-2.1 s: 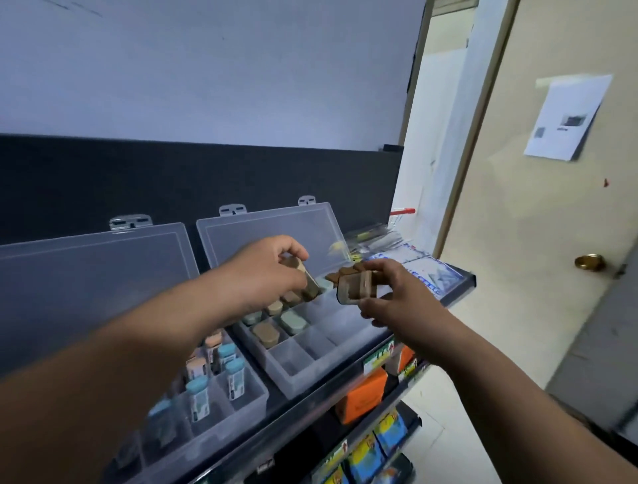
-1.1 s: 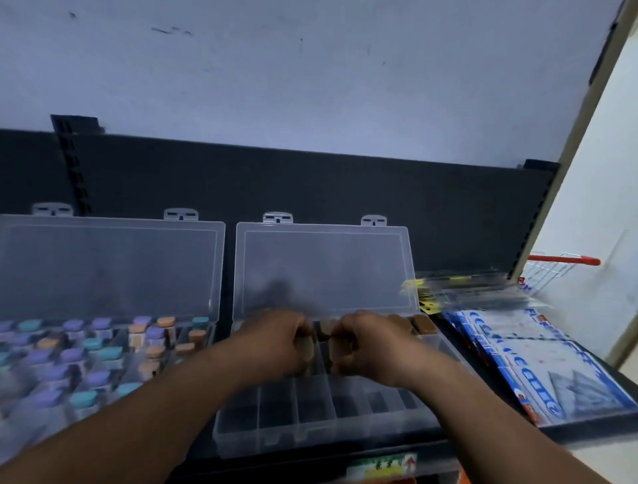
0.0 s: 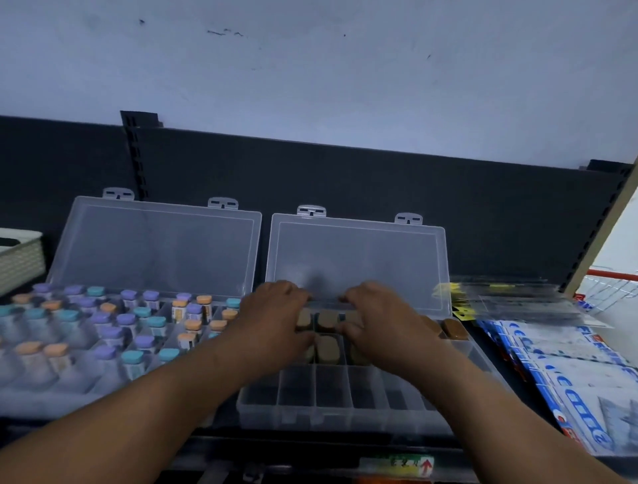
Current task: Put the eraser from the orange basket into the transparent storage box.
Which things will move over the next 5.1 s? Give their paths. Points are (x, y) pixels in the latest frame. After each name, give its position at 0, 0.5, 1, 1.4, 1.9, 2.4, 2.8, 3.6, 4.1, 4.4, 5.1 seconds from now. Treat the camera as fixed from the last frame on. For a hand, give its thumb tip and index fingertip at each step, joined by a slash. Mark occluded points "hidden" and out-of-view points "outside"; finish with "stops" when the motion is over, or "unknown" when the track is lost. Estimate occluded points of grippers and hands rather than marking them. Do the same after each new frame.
left hand: (322, 333)/(319, 305) (139, 296)/(120, 236) outside outside outside outside outside outside outside outside outside
right hand: (333, 319)/(334, 295) (165, 300)/(188, 246) outside outside outside outside outside outside outside outside outside

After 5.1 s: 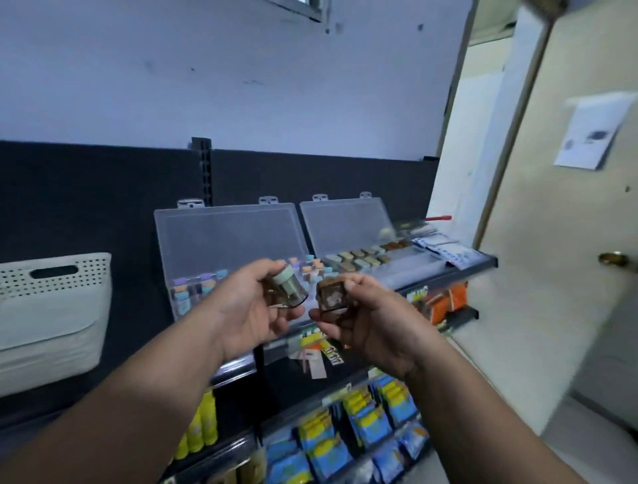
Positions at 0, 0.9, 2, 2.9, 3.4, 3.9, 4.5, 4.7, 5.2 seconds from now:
mint-capped eraser: (288, 286) (401, 232) (398, 250) hidden hidden hidden hidden hidden hidden
brown-capped eraser: (333, 294) (434, 243) (409, 247) hidden hidden hidden hidden hidden hidden
left hand: (289, 268)/(302, 280) (411, 237)/(403, 223) (403, 254)/(393, 245) (369, 235)/(353, 210) (232, 277)/(183, 231) outside outside outside outside
right hand: (340, 284)/(330, 279) (435, 249)/(436, 229) (408, 258)/(402, 249) (375, 235)/(360, 218) (240, 260)/(211, 229) (12, 282)/outside outside outside outside

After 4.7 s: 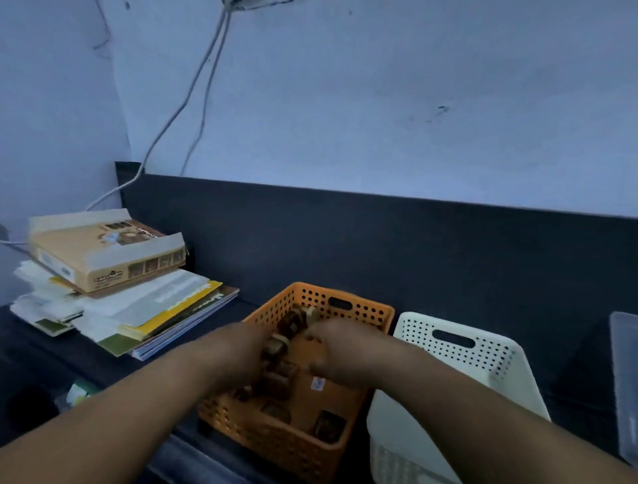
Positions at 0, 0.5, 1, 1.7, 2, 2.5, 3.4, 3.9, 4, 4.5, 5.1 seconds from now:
brown-capped eraser: (279, 377) (288, 361) (314, 315) outside hidden hidden hidden hidden hidden hidden hidden
tan-capped eraser: hidden (298, 366) (337, 302) outside hidden hidden hidden hidden hidden hidden hidden
left hand: (271, 367)/(284, 347) (282, 371)/(292, 365) (312, 337)/(320, 317) outside unknown
right hand: (303, 361)/(300, 330) (297, 380)/(305, 371) (334, 301)/(348, 291) outside unknown

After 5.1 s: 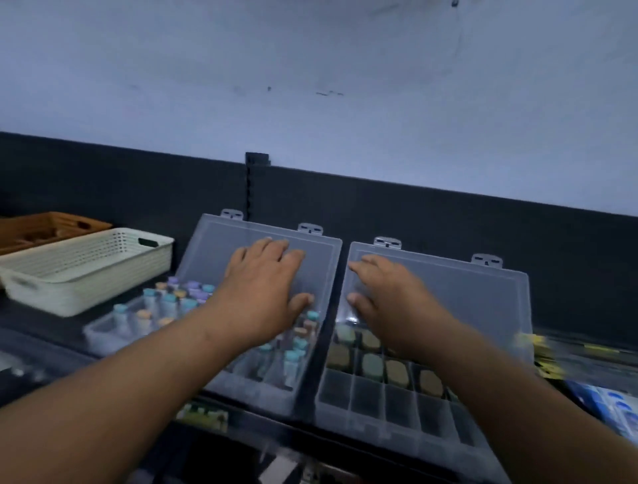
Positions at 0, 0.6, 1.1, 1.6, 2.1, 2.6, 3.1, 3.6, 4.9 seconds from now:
beige-capped eraser: hidden hidden hidden hidden hidden (14, 250) (16, 213) (8, 205) (342, 334)
mint-capped eraser: hidden hidden hidden hidden (46, 230) (67, 242) (34, 204) (34, 211) (378, 374)
left hand: (317, 287)/(308, 238) outside outside outside (4, 248)/(30, 245) (7, 253)/(35, 249) (10, 225)/(39, 210) (10, 217)/(35, 204) (355, 352)/(373, 324)
right hand: (347, 290)/(348, 255) outside/(30, 223) outside (12, 220)/(29, 202) (46, 241)/(65, 224) (73, 241)/(85, 238) (41, 206)/(50, 204) (43, 217)/(55, 207) (375, 384)/(393, 346)

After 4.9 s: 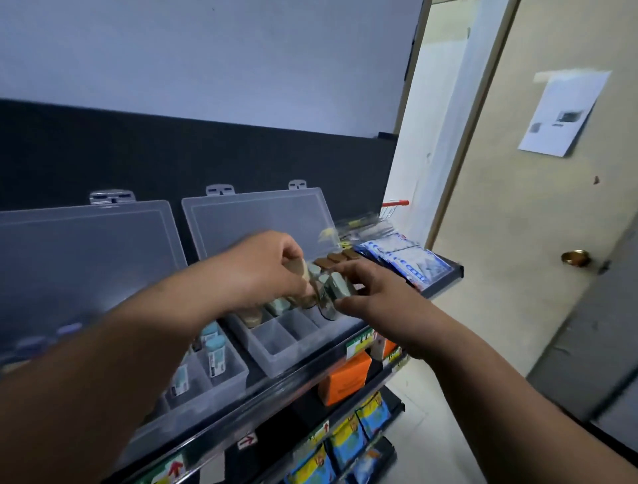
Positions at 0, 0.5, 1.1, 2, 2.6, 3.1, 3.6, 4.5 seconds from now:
beige-capped eraser: (301, 279) (277, 312) (279, 324) (282, 334) hidden hidden hidden hidden
mint-capped eraser: (334, 292) (310, 301) (314, 314) (317, 324) stops
left hand: (318, 287)/(310, 259) (284, 328)/(277, 310) (285, 332)/(286, 321) (268, 320)/(244, 288) outside unknown
right hand: (333, 300)/(325, 269) (301, 323)/(295, 297) (300, 339)/(289, 316) (277, 294)/(261, 271) outside unknown

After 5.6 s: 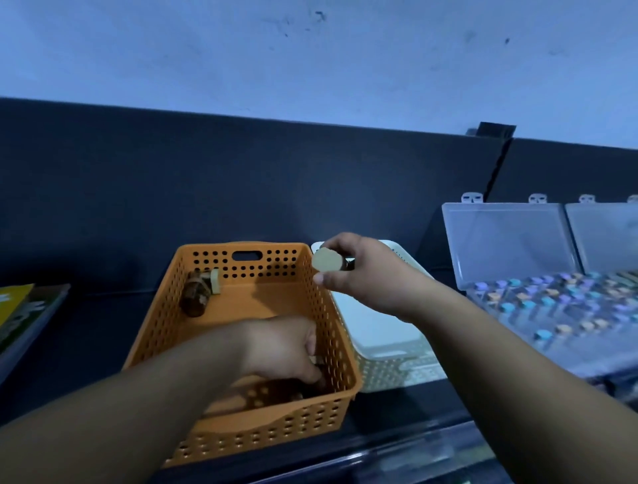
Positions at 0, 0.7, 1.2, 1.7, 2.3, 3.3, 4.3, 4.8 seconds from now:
beige-capped eraser: (330, 260) (586, 295) outside outside outside outside hidden hidden
beige-capped eraser: (315, 365) (515, 285) outside outside outside outside hidden hidden
left hand: (327, 378)/(320, 362) (548, 273)/(541, 268) outside outside outside outside outside (604, 455)/(515, 381)
right hand: (312, 277)/(317, 256) (571, 295)/(561, 280) outside outside outside outside outside (600, 406)/(528, 321)

